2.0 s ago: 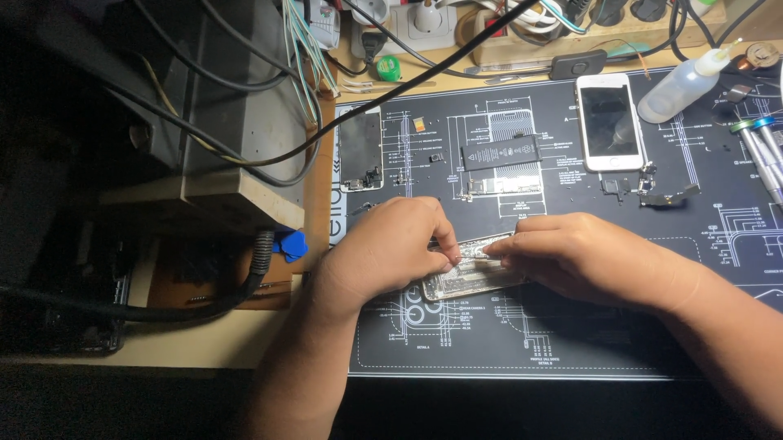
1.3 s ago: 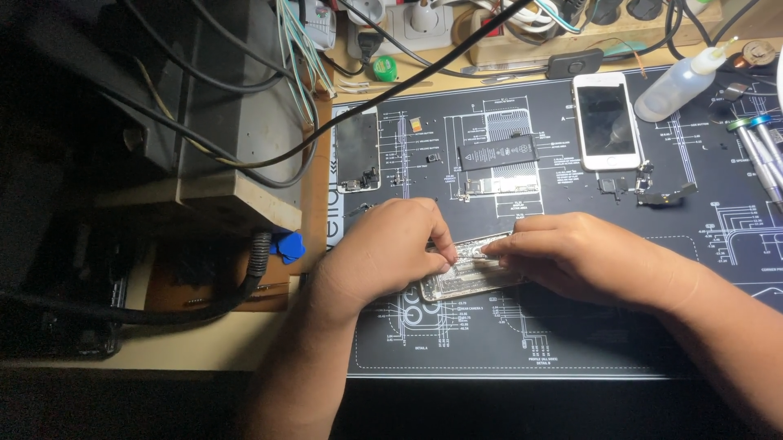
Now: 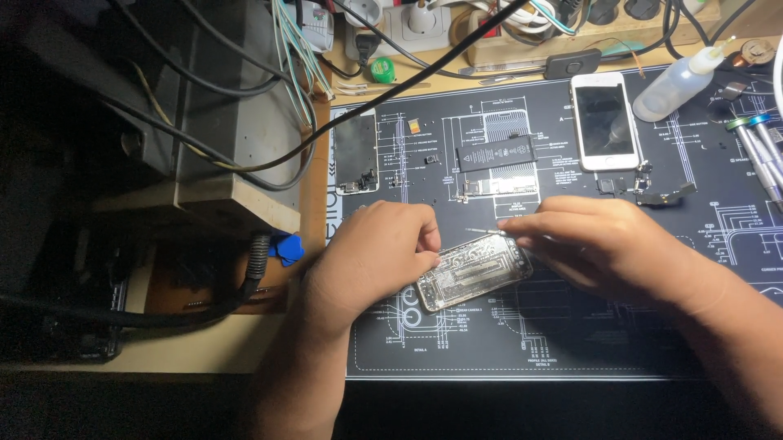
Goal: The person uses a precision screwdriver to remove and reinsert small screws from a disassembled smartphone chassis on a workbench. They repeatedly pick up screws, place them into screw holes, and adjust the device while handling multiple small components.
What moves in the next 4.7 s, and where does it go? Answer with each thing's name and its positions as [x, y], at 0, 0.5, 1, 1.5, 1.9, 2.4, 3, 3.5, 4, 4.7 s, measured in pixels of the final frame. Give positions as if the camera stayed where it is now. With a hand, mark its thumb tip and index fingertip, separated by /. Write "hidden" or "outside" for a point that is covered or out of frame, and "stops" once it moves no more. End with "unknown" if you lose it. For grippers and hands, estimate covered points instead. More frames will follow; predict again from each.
silver phone chassis: [473, 270] [467, 249] [466, 252] [464, 253] [464, 256] stops
silver precision screwdriver: [514, 235] [513, 243] [504, 270] [478, 283] [474, 285] [475, 284] [473, 284] [469, 282] [462, 285] [465, 289]
left hand: [430, 256]/[430, 254] [426, 263]/[428, 244] [412, 262]/[432, 255] [427, 245]/[429, 256] stops
right hand: [527, 246]/[506, 229] [515, 255]/[492, 231] [501, 283]/[480, 256] [482, 297]/[464, 263] [485, 295]/[463, 266] [483, 293]/[460, 266] [482, 292]/[458, 263] [469, 288]/[456, 260] [473, 293]/[478, 293] [461, 291]/[460, 268]

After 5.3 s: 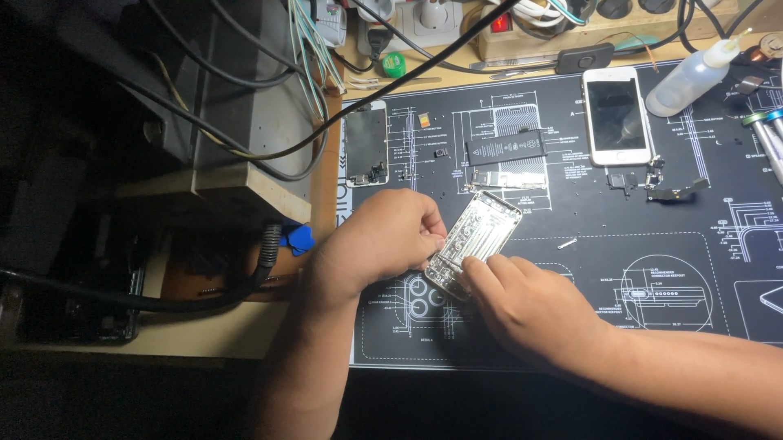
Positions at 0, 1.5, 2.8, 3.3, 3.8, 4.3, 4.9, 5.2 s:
silver phone chassis: [472, 246] [493, 254] [503, 246] stops
silver precision screwdriver: [470, 276] [649, 153] [645, 150] [643, 165] [622, 174] [621, 172] [620, 171] [592, 181]
small thin metal bracket: [568, 243] [568, 243] hidden hidden [570, 201] [568, 200] [564, 195] [539, 200]
left hand: [436, 240]/[440, 249] [461, 229]/[467, 229] [535, 250]/[543, 251] [555, 205]/[544, 206] [561, 188]/[547, 200] [552, 200]/[556, 197] [549, 194]/[550, 196] [526, 203]/[528, 196]
right hand: [482, 280]/[484, 281] [624, 166]/[611, 163] [617, 155]/[636, 172] [596, 180]/[581, 185] [579, 199]/[589, 213] [580, 199]/[575, 215] [571, 191]/[574, 208] [545, 199]/[546, 212]

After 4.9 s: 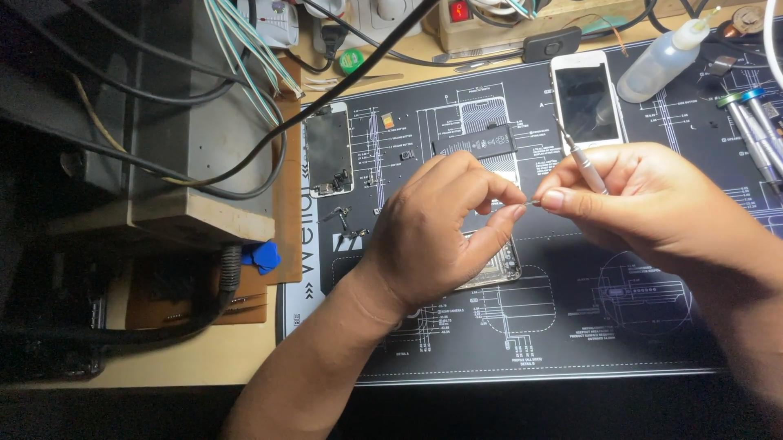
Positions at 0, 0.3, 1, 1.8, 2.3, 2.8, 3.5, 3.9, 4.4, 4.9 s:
silver precision screwdriver: [590, 174] [562, 185] [559, 193] [512, 214] [506, 217] [508, 216] [507, 217] [507, 215] [511, 216] [614, 165]
small thin metal bracket: [532, 203] [508, 207] [495, 220] [483, 231] [481, 232] [479, 234] [479, 234] [478, 233] [481, 231] [487, 231]
left hand: [512, 208]/[513, 210] [492, 215]/[492, 208] [466, 227]/[469, 241] [477, 230]/[467, 238] [467, 235]/[470, 238] [460, 233]/[466, 236] [464, 240]/[466, 241] [460, 228]/[466, 236] [468, 231]/[472, 234] [462, 224]/[470, 237]
right hand: [540, 198]/[545, 215] [514, 206]/[516, 219] [520, 207]/[523, 213] [499, 229]/[537, 244] [503, 232]/[509, 222] [505, 231]/[507, 220] [506, 231]/[510, 219] [505, 230]/[509, 218] [503, 231]/[511, 221] [602, 168]/[584, 181]

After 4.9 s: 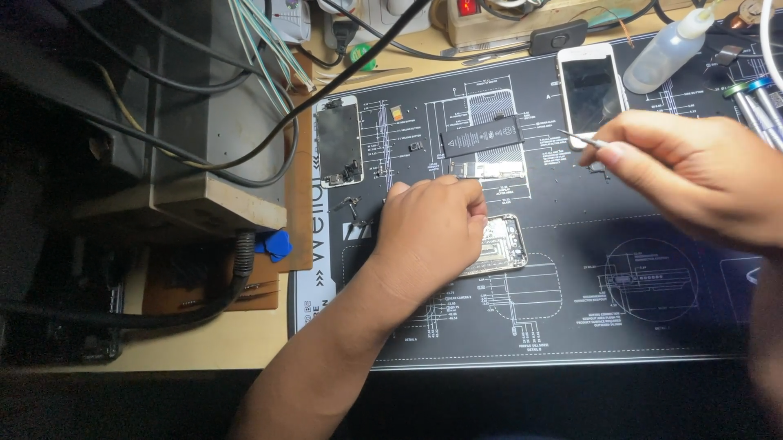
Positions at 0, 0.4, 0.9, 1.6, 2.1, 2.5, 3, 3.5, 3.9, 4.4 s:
silver precision screwdriver: [618, 150] [638, 192] [623, 219] [616, 218] [613, 218] [610, 219] [611, 220] [611, 222] [588, 208] [534, 215]
right hand: [606, 153]/[589, 167] [640, 199]/[600, 189] [623, 228]/[583, 219] [607, 218]/[601, 228] [603, 217]/[600, 227] [602, 215]/[607, 231] [599, 212]/[614, 234] [598, 214]/[628, 235] [589, 207]/[564, 215] [550, 223]/[514, 214]

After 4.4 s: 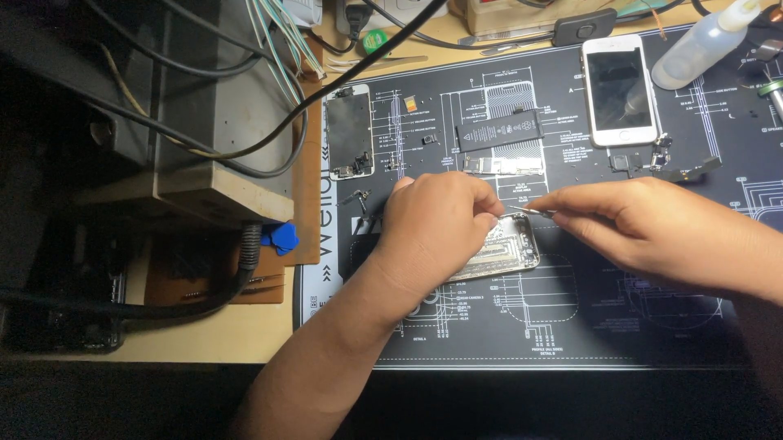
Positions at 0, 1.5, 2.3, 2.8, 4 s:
silver phone chassis: [485, 249] [474, 249] [473, 254] stops
silver precision screwdriver: [554, 214] [541, 235] [519, 236] [519, 237] [511, 239]
left hand: [490, 214]/[499, 219] [454, 213]/[470, 214] [447, 218]/[465, 216] [447, 217]/[465, 216] [454, 217]/[466, 224]
right hand: [571, 223]/[532, 212] [531, 247]/[515, 216] [520, 252]/[498, 217] [519, 253]/[497, 217] [509, 246]/[519, 243]

